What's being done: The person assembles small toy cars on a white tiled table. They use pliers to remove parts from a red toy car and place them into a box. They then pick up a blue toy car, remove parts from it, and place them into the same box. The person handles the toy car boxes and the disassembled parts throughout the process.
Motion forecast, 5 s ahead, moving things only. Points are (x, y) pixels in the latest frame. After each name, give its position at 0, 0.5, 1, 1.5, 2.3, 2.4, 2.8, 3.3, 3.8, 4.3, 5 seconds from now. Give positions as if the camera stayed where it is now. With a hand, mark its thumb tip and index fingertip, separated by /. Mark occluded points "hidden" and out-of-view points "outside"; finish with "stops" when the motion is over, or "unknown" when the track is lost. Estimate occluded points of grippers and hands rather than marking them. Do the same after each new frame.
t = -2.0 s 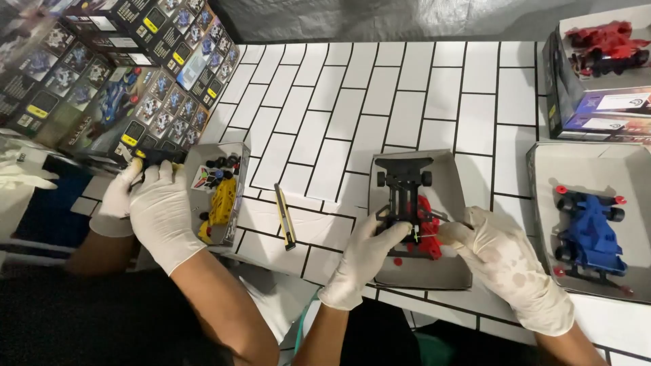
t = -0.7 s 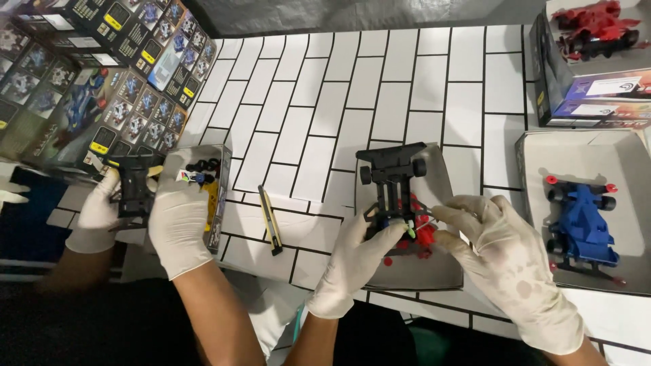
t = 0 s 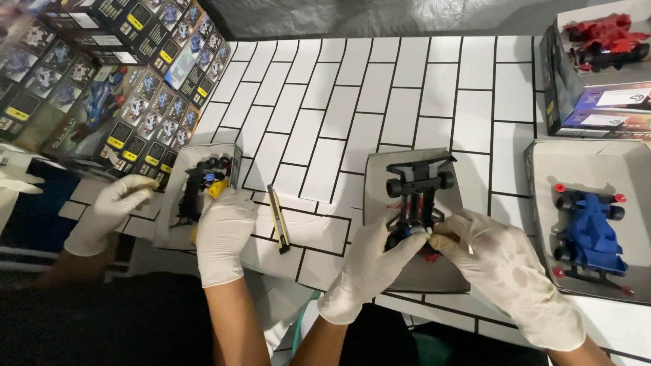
black toy car chassis: (417, 198) (414, 213) (419, 196) (410, 212) stops
left hand: (426, 233)/(426, 220) (414, 225)/(399, 224) (428, 225)/(414, 216) (372, 215)/(378, 204) (430, 261)/(429, 256) (428, 257)/(427, 257) (426, 251)/(424, 246) (435, 251)/(432, 250) (444, 252)/(441, 251) (410, 250)/(417, 233) (410, 241)/(409, 231)
right hand: (439, 237)/(445, 236) (432, 211)/(430, 212) (446, 223)/(441, 211) (430, 222)/(428, 217) (435, 259)/(421, 206) (436, 260)/(421, 209) (440, 251)/(436, 241) (450, 251)/(449, 242) (459, 248)/(457, 243) (473, 229)/(445, 204) (445, 249)/(437, 231)

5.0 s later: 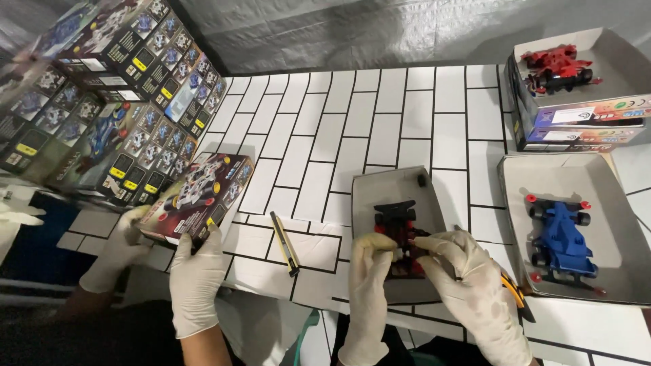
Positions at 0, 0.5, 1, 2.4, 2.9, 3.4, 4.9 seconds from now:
black toy car chassis: (396, 230) (396, 230) (396, 230) (390, 226) (385, 238) (382, 239) (395, 237)
small silver motor: hidden hidden hidden (408, 253) (409, 250) (431, 254) hidden
left hand: (391, 254)/(390, 245) (418, 271)/(418, 274) (431, 276)/(430, 278) (387, 251)/(387, 229) (396, 237)/(393, 229) (390, 238)/(389, 257) (401, 254)/(387, 239)
right hand: (426, 261)/(417, 245) (435, 277)/(431, 267) (447, 276)/(449, 274) (424, 261)/(422, 241) (404, 261)/(419, 229) (425, 263)/(436, 248) (435, 268)/(428, 254)

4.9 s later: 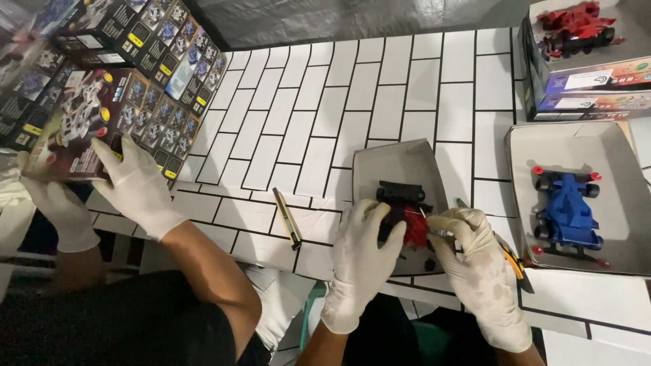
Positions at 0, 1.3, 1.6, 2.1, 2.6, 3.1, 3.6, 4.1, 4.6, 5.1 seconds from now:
black toy car chassis: (397, 208) (396, 209) (396, 209) (396, 209) (396, 209) (396, 209) (396, 209) (396, 209) (396, 209) (401, 229)
orange-handled pliers: (507, 256) (460, 243) (464, 258) (432, 258) (448, 272) (442, 278) (443, 279) (486, 252) stops
left hand: (401, 225)/(388, 210) (400, 240)/(405, 233) (400, 233)/(404, 223) (411, 238)/(414, 223) (421, 248)/(425, 235) (415, 241)/(427, 255) (398, 215)/(416, 218) (383, 168)/(376, 162) (410, 192)/(397, 182) (404, 197)/(401, 191)
right hand: (435, 238)/(427, 224) (492, 261)/(498, 249) (501, 285)/(507, 282) (465, 284)/(465, 284) (470, 288)/(482, 294) (452, 294)/(458, 291) (450, 301)/(468, 327) (467, 278)/(481, 258) (469, 288)/(478, 262) (458, 249)/(457, 216)

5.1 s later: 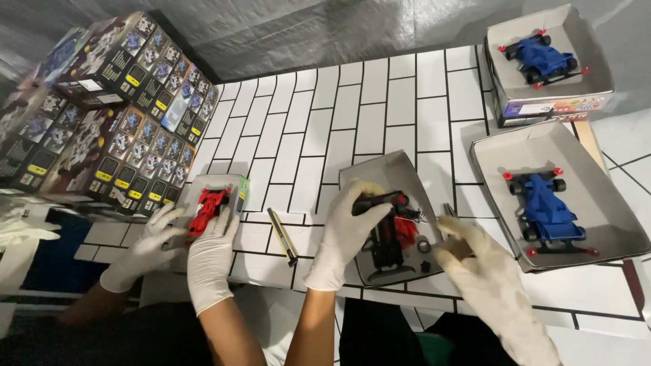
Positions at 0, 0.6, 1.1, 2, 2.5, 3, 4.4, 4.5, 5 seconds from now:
black toy car chassis: (384, 236) (381, 242) (388, 241) (362, 233) stops
black toy wheel with axle: hidden (401, 209) (406, 208) (392, 235) (411, 234) (425, 237) (428, 265) (423, 243) (415, 255)
left hand: (385, 206)/(382, 201) (377, 216)/(380, 221) (375, 219)/(378, 222) (386, 244)/(384, 239) (404, 239)/(403, 236) (419, 242)/(422, 240) (326, 248)/(330, 258) (355, 257)/(358, 251) (393, 274)/(385, 233)
right hand: (439, 251)/(437, 221) (400, 221)/(397, 219) (397, 222)/(395, 231) (402, 243)/(391, 235) (416, 238)/(409, 228) (428, 237)/(430, 232) (435, 271)/(442, 277) (426, 252)/(431, 244) (395, 280)/(394, 266)

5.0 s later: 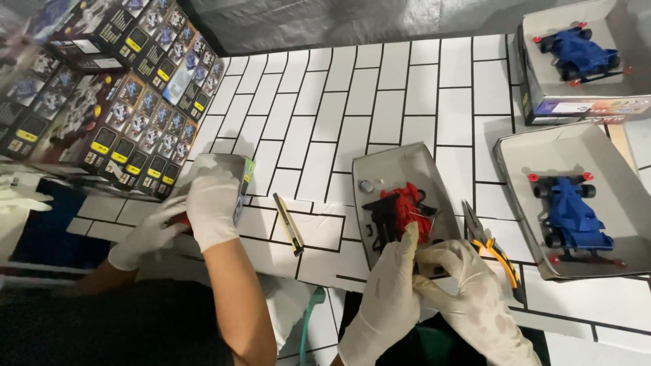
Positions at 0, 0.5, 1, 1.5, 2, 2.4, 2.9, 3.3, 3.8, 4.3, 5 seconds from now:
black toy car chassis: (384, 222) (384, 222) (384, 222) (384, 222) (384, 222) (384, 222) (389, 231) (383, 227) (380, 238) (384, 239) (388, 238)
black toy wheel with axle: (437, 254) (428, 270) (427, 271) (428, 269) (435, 264) (431, 231) hidden hidden hidden hidden hidden
left hand: (413, 273)/(412, 230) (421, 278)/(418, 270) (419, 278)/(415, 274) (418, 275)/(416, 274) (425, 276)/(424, 271) (365, 259)/(367, 255) (359, 260)/(357, 250) (379, 238)/(368, 208) (380, 247)/(380, 209) (389, 244)/(385, 197) (399, 249)/(392, 207)
right hand: (417, 280)/(416, 265) (432, 275)/(430, 266) (433, 271)/(432, 267) (434, 269)/(434, 266) (444, 262)/(445, 261) (443, 244)/(428, 223) (422, 233)/(422, 236) (421, 237)/(419, 235) (399, 226)/(388, 205) (404, 223)/(390, 200) (401, 225)/(386, 207)

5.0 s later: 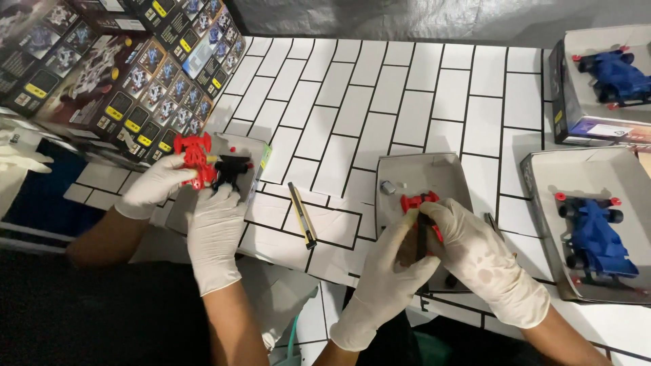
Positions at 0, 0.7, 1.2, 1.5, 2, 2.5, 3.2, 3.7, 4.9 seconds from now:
black toy car chassis: (422, 244) (420, 245) (420, 246) (421, 245) (409, 243) (409, 244) (438, 234) (420, 242) (416, 248)
left hand: (432, 256)/(425, 212) (428, 249)/(419, 211) (423, 251)/(418, 212) (424, 249)/(422, 213) (404, 249)/(408, 219) (404, 252)/(410, 222) (433, 259)/(426, 224) (387, 256)/(378, 237) (393, 255)/(377, 229)
right hand: (430, 232)/(416, 212) (426, 230)/(415, 209) (419, 225)/(413, 226) (441, 223)/(421, 205) (427, 226)/(422, 215) (444, 227)/(437, 228) (454, 214)/(456, 206) (431, 213)/(429, 188) (417, 155)/(426, 163)

